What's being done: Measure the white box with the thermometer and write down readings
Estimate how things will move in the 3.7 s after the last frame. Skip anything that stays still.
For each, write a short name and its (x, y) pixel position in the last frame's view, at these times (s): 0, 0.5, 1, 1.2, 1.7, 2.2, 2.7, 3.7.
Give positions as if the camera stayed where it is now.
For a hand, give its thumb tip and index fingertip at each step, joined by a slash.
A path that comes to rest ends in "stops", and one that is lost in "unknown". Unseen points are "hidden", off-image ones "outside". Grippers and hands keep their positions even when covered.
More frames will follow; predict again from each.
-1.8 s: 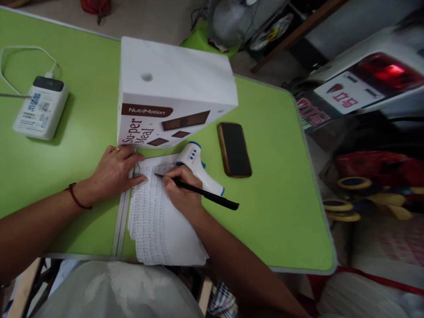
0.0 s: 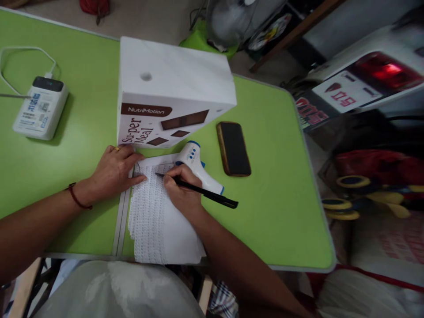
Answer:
white NutriMotion box: (169, 92) (169, 92) (169, 92) (161, 103) (168, 114) (172, 122) (174, 121) (177, 121)
white and blue infrared thermometer: (196, 168) (196, 168) (187, 159) (187, 163) (250, 176) (185, 163) stops
black pen: (197, 190) (175, 197) (160, 196) stops
left hand: (141, 175)/(141, 160) (143, 162)/(134, 160) unknown
right hand: (166, 177)/(167, 182) (164, 179)/(152, 176) (175, 172)/(177, 155) (182, 175)/(190, 157) (220, 194)/(204, 164) (165, 176)/(162, 171) (162, 174)/(161, 173) (163, 174)/(162, 176)

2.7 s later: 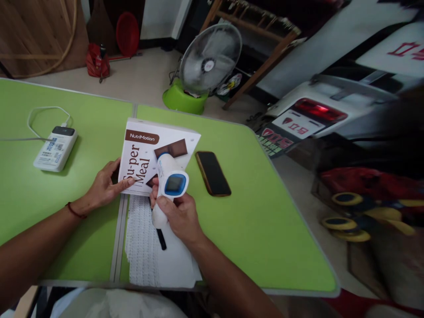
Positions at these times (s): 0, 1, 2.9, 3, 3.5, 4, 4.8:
white NutriMotion box: (156, 158) (158, 158) hidden (158, 138) stops
white and blue infrared thermometer: (167, 186) (167, 188) (178, 189) (178, 189) (183, 194) stops
black pen: (160, 234) (160, 234) (160, 234) (160, 234) (167, 215) (181, 212) (180, 213)
right hand: (153, 196)/(153, 196) (154, 196)/(155, 199) (170, 196)/(180, 192) (169, 194)/(177, 190) (164, 201)/(155, 193) (159, 201)/(153, 197) (157, 201)/(158, 204)

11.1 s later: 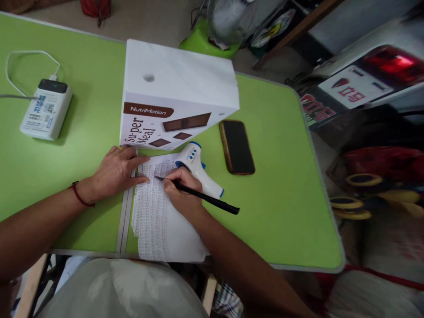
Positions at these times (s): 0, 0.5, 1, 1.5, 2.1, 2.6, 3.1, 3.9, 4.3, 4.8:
white NutriMotion box: (174, 95) (174, 95) (174, 95) (174, 95) (174, 95) (167, 107) (161, 118) (164, 127) stops
white and blue infrared thermometer: (198, 168) (198, 168) (198, 168) (198, 168) (198, 168) (189, 163) (269, 177) (188, 162) (193, 159) (194, 161)
black pen: (197, 193) (196, 195) (197, 194) (197, 195) (173, 202) (175, 215) stops
left hand: (145, 179)/(145, 160) (145, 179)/(145, 160) (144, 179)/(145, 160) (145, 179)/(145, 160) (141, 156)/(128, 151) unknown
right hand: (165, 180)/(167, 183) (163, 180)/(166, 185) (166, 180)/(168, 184) (167, 180)/(170, 184) (165, 183)/(151, 180) (185, 175)/(192, 163) (217, 196)/(199, 175) (168, 174)/(162, 168) (172, 174)/(162, 172) (173, 175)/(161, 174)

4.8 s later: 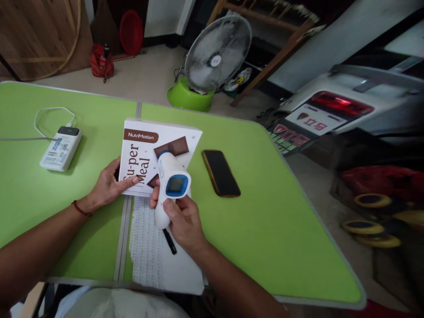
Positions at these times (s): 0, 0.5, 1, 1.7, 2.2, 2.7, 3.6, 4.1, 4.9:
white NutriMotion box: (156, 159) (157, 159) (158, 159) (150, 141) (159, 139) stops
white and blue infrared thermometer: (168, 187) (169, 188) (170, 189) (183, 188) (187, 191) stops
black pen: (166, 234) (166, 234) (166, 234) (166, 234) (166, 234) (179, 215) (189, 210) (192, 211) (184, 212)
left hand: (141, 178)/(137, 163) (141, 178)/(136, 164) (141, 180)/(136, 163) (135, 169)/(125, 150) (132, 169)/(117, 152) (152, 211)/(150, 187) (148, 212)/(146, 194) stops
right hand: (162, 199)/(155, 198) (163, 199)/(155, 198) (164, 201)/(155, 200) (180, 200)/(182, 183) (172, 204)/(174, 201) (170, 208)/(172, 194) (163, 199)/(161, 199) (167, 199)/(165, 201) (161, 201)/(158, 203)

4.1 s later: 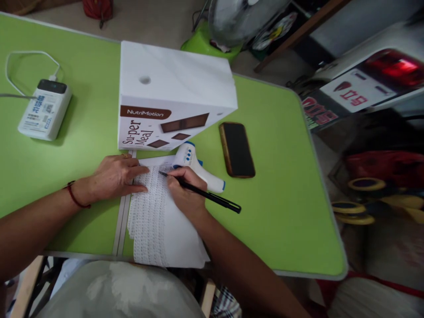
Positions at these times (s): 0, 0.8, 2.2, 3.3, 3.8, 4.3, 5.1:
black pen: (201, 192) (192, 192) (196, 193) (195, 192) (194, 193) (196, 194) (192, 194)
right hand: (169, 176)/(168, 178) (163, 178)/(160, 180) (167, 177)/(164, 180) (164, 179)/(162, 181) (165, 179)/(163, 182) (166, 178)/(165, 181) (162, 180)/(160, 182)

